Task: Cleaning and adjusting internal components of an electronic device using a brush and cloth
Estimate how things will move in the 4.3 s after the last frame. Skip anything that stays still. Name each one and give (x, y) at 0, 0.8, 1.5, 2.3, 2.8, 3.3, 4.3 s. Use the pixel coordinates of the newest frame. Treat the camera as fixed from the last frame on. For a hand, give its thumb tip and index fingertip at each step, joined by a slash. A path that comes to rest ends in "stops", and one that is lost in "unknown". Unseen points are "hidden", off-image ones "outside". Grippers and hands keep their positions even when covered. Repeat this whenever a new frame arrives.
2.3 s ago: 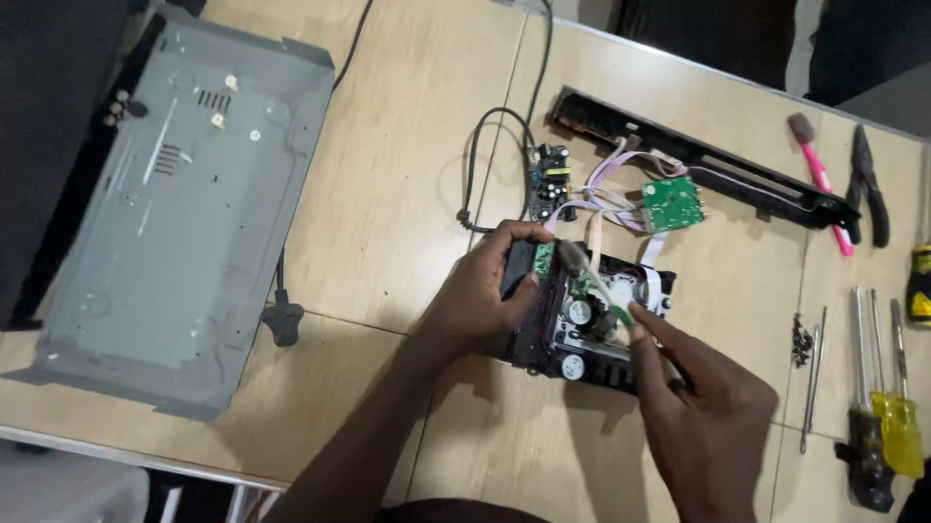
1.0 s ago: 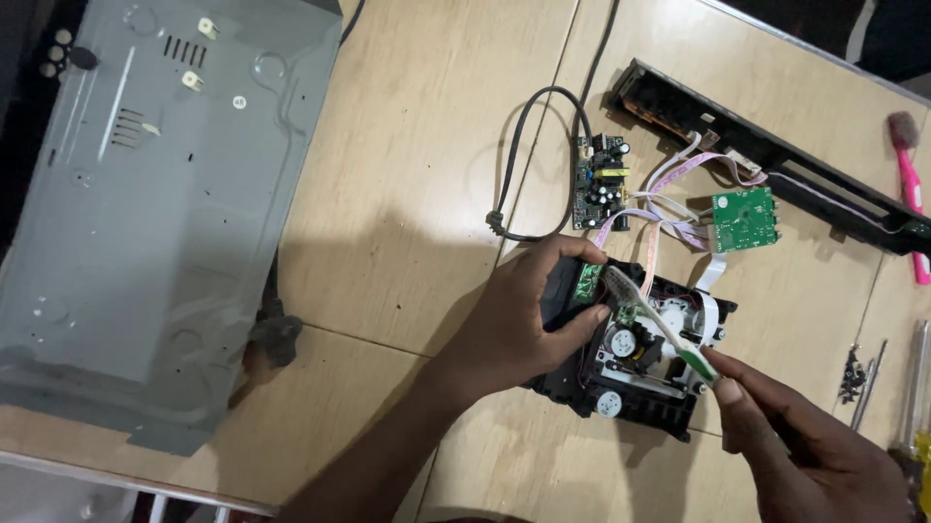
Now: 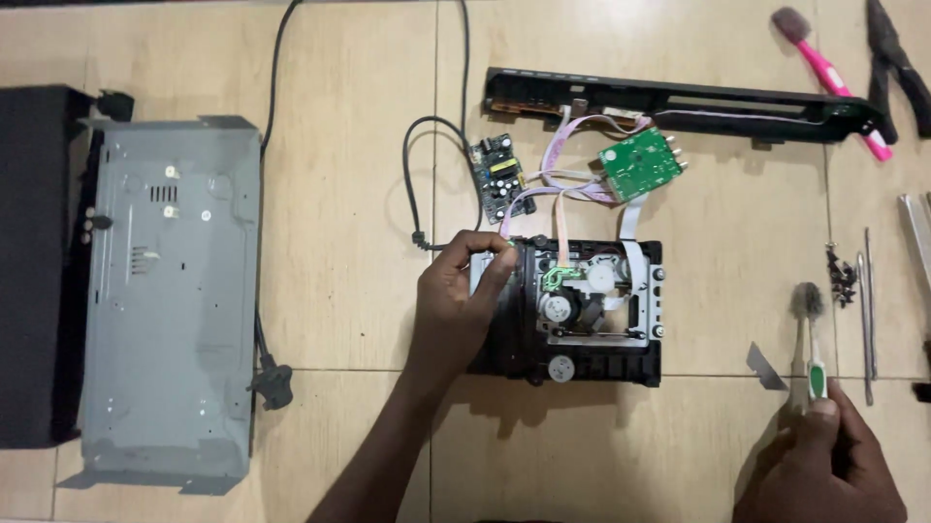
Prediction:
left hand: (509, 252)/(510, 257) (527, 269)/(502, 253) (527, 273)/(497, 249) (539, 298)/(508, 265) (536, 296)/(499, 267) (528, 285)/(493, 257) (521, 264)/(497, 265)

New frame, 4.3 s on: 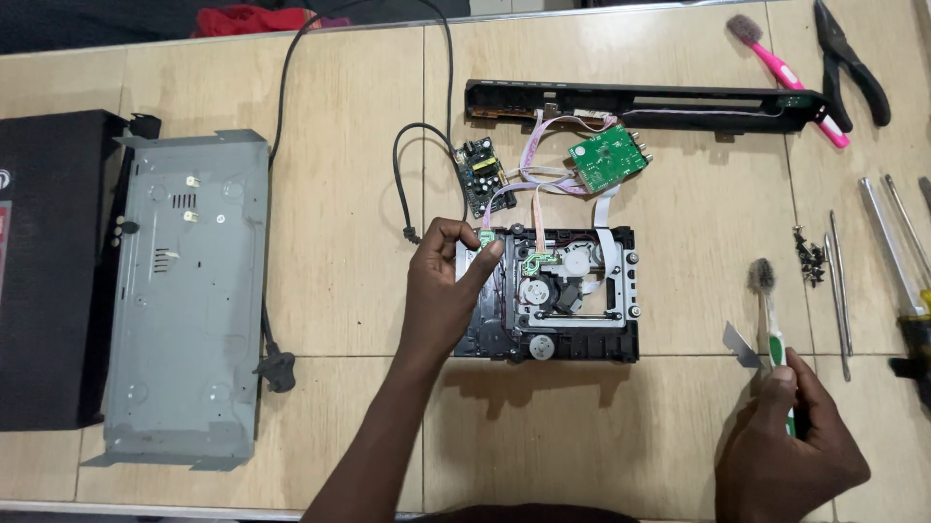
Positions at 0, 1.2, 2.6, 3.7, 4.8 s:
green and white toothbrush: (774, 344) (775, 345) (774, 344) (739, 366) (492, 350)
black disc drive mechanism: (545, 293) (546, 292) (546, 292) (532, 306) (503, 299)
left hand: (496, 245)/(474, 246) (489, 240)/(479, 245) (462, 231)/(476, 230) (456, 259)/(448, 231) (450, 317)/(423, 283)
right hand: (788, 375)/(788, 351) (787, 374)/(786, 349) (787, 372)/(787, 352) (759, 391)/(714, 442) (507, 404)/(486, 367)

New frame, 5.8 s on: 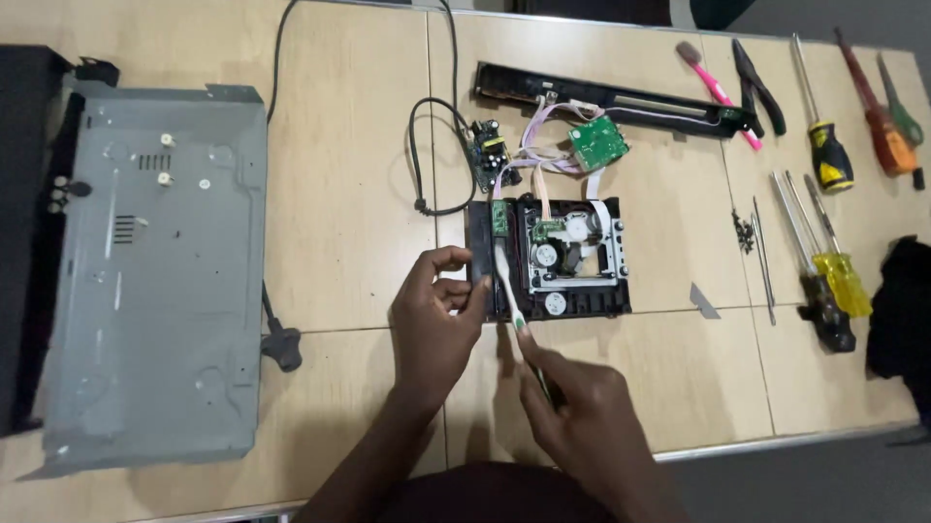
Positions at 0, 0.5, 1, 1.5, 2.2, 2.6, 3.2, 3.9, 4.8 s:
green and white toothbrush: (519, 323) (521, 340) (523, 359) (516, 341) (517, 342) (526, 348) (519, 335) (529, 324) (518, 305)
left hand: (487, 282)/(470, 262) (489, 285)/(476, 269) (498, 286)/(477, 256) (493, 289)/(473, 258) (492, 290)/(472, 262) (494, 291)/(461, 233) (492, 290)/(475, 254) (493, 289)/(480, 244) (492, 286)/(474, 259)
right hand: (525, 380)/(519, 332) (519, 394)/(514, 350) (535, 429)/(518, 373) (514, 402)/(507, 338) (520, 408)/(510, 358) (528, 409)/(524, 362) (515, 406)/(506, 341) (538, 392)/(528, 324) (519, 371)/(514, 304)

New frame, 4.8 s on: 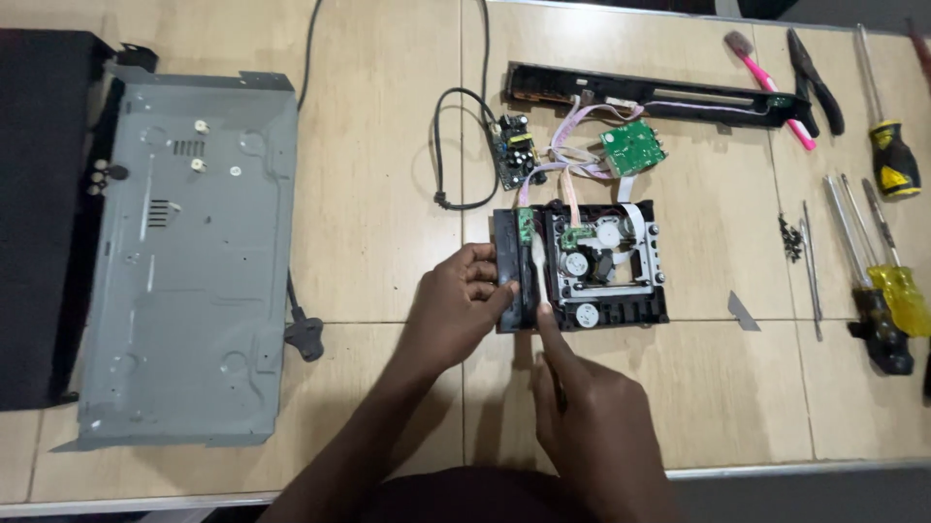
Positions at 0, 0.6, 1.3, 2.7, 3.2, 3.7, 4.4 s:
green and white toothbrush: (544, 307) (546, 334) (642, 334) (619, 350) (671, 310) (676, 305) (675, 297)
black disc drive mechanism: (577, 267) (581, 266) (589, 268) (593, 271) stops
left hand: (518, 286)/(501, 257) (517, 286)/(509, 259) (546, 312)/(508, 269) (553, 311)/(512, 262) (555, 311)/(508, 263) (555, 319)/(501, 256) (551, 319)/(500, 253)
right hand: (542, 375)/(541, 306) (543, 407)/(543, 341) (683, 357)/(669, 352) (641, 399)/(629, 357) (710, 323)/(697, 314) (720, 292)/(707, 296) (715, 278)/(704, 287)

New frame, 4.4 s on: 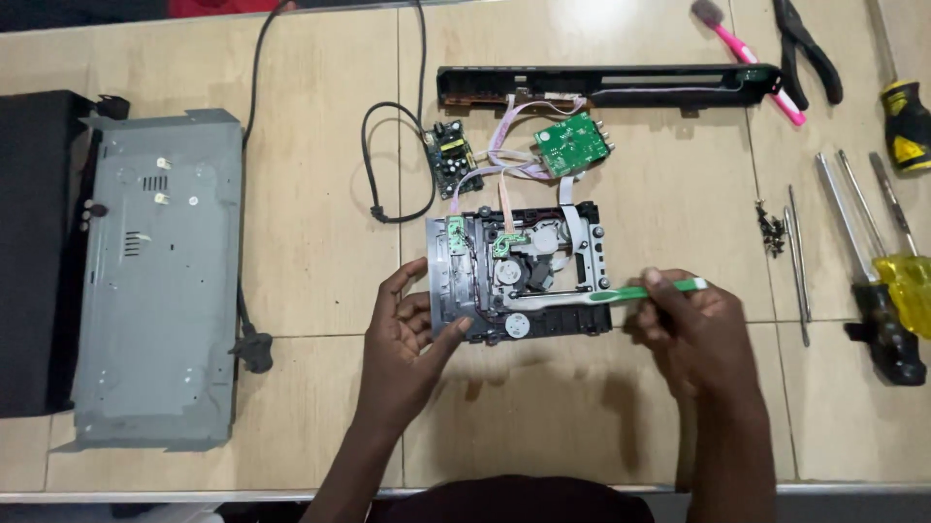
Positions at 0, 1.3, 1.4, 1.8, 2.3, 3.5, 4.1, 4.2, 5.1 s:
green and white toothbrush: (608, 296) (658, 305) (679, 310) (667, 358) (642, 377) (595, 316) (587, 288) (592, 291) (624, 305)
left hand: (466, 325)/(419, 260) (466, 325)/(429, 274) (463, 329)/(423, 278) (483, 355)/(458, 318) (506, 344)/(472, 292) (496, 338)/(465, 288) (500, 351)/(464, 305) (500, 348)/(466, 306) (495, 353)/(467, 313)
right hand: (648, 275)/(639, 284) (712, 296)/(698, 307) (739, 316)/(723, 318) (682, 392)/(659, 384) (688, 376)/(662, 404) (631, 307)/(640, 324) (612, 272)/(642, 254) (624, 275)/(646, 262) (660, 288)/(686, 283)

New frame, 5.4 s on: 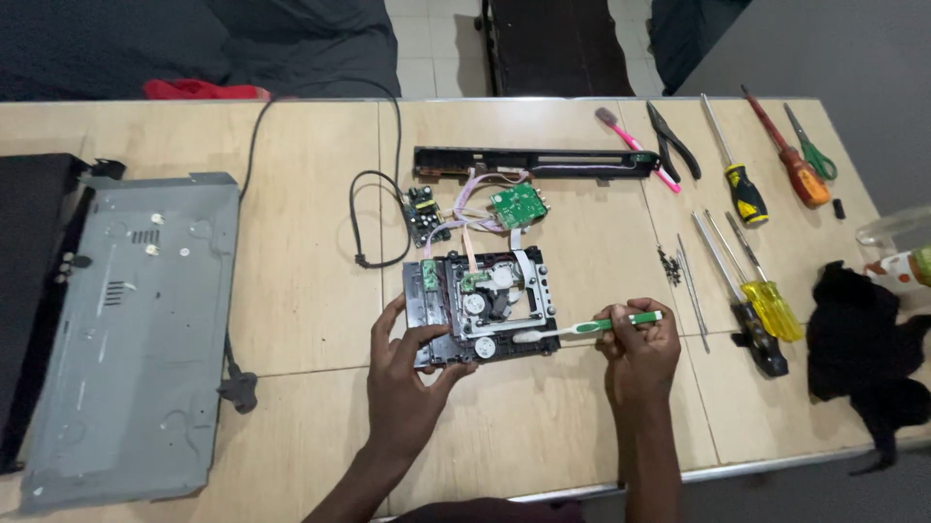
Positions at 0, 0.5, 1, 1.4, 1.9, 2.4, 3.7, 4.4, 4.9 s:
green and white toothbrush: (588, 327) (600, 327) (597, 325) (590, 319) (568, 315) (588, 320) (644, 310) (598, 296) (595, 294)
left hand: (473, 365)/(445, 331) (473, 363)/(447, 330) (475, 362)/(448, 330) (476, 363)/(450, 329) (476, 360)/(454, 328) (473, 361)/(453, 324) (481, 358)/(455, 323) (481, 359)/(431, 301) (468, 350)/(400, 290)
right hand: (617, 310)/(634, 309) (630, 310)/(647, 307) (629, 305)/(644, 302) (622, 299)/(638, 295) (591, 295)/(611, 291) (609, 299)/(624, 302) (688, 301)/(694, 316) (607, 324)/(615, 318) (612, 324)/(614, 314)

